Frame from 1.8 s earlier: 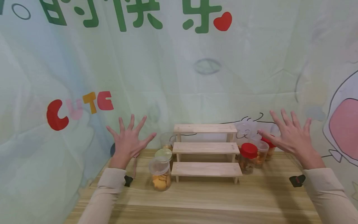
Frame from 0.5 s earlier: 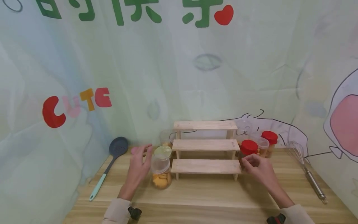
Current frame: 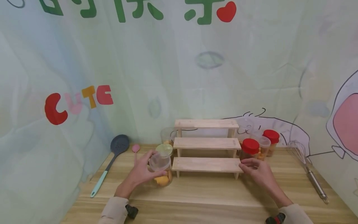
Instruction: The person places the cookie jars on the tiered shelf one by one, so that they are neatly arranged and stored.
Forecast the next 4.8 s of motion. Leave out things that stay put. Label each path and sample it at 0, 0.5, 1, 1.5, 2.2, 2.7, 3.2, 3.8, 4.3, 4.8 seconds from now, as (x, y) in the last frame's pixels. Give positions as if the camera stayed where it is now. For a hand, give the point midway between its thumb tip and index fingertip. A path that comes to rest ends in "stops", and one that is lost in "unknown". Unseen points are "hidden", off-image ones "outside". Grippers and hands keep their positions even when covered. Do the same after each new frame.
large clear cookie jar: (161, 169) (161, 168) (170, 147) (196, 135) (211, 115) (216, 114) (223, 113) stops
left hand: (157, 162) (157, 158) (166, 139) (191, 125) (205, 106) (207, 121) (214, 120) (214, 120) (202, 127) (173, 138)

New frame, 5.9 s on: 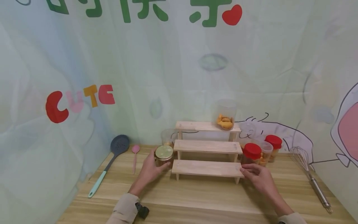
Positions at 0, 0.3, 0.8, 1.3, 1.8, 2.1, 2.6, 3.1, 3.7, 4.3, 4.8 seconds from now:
gold-lidded glass cookie jar: (164, 157) (165, 158) (165, 156) (162, 150) (163, 136) (174, 128) (194, 120) (200, 119) (206, 117) stops
left hand: (158, 154) (158, 156) (158, 154) (155, 147) (156, 133) (168, 124) (187, 117) (193, 115) (198, 119) (197, 120) (183, 124)

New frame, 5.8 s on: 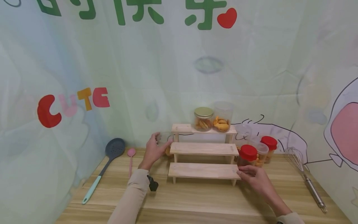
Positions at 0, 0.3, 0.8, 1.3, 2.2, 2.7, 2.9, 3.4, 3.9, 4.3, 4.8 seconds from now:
clear jar of round biscuits: (166, 144) (165, 144) (160, 137) (158, 121) (183, 117) stops
left hand: (159, 136) (158, 135) (154, 129) (150, 112) (175, 105) (177, 116) (177, 120) (169, 130) (162, 153) (164, 161) (165, 163)
right hand: (230, 169) (230, 169) (230, 169) (230, 169) (230, 169) (230, 169) (230, 169) (230, 169) (230, 167) (242, 146) (238, 148)

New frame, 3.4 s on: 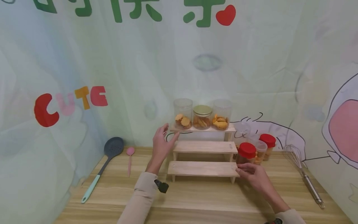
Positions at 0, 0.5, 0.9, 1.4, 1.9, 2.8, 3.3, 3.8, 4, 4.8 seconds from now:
red-lidded jar of dark cookies: (246, 157) (246, 157) (246, 157) (245, 158) (246, 158) (246, 157) (248, 154) (251, 144) (249, 143) (210, 138)
left hand: (168, 128) (161, 151) (164, 159) stops
right hand: (228, 167) (229, 165) (241, 144) (237, 147) (238, 147) (237, 146) (241, 142) (244, 134) (241, 131) (202, 128)

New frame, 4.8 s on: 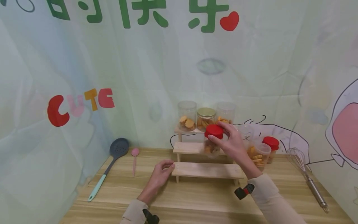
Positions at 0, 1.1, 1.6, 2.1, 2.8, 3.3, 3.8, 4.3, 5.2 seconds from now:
red-lidded jar of dark cookies: (213, 140) (197, 136) stops
small clear-lidded cookie jar: (261, 157) (261, 157) (261, 157) (261, 157) (259, 157) (259, 157) (258, 157) (255, 152) (226, 140)
right hand: (206, 129) (188, 124) (193, 125) (226, 134) (254, 146) (253, 146) (253, 146) (249, 140) (221, 126)

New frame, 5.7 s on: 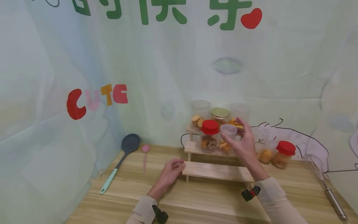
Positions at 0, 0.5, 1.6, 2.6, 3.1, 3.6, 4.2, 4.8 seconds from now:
red-lidded jar of golden cookies: (284, 155) (284, 155) (284, 155) (284, 154) (285, 152) (279, 148) (257, 142) (241, 139)
right hand: (222, 125) (221, 126) (269, 136) (278, 141) (279, 139) (272, 134) (249, 129) (234, 126)

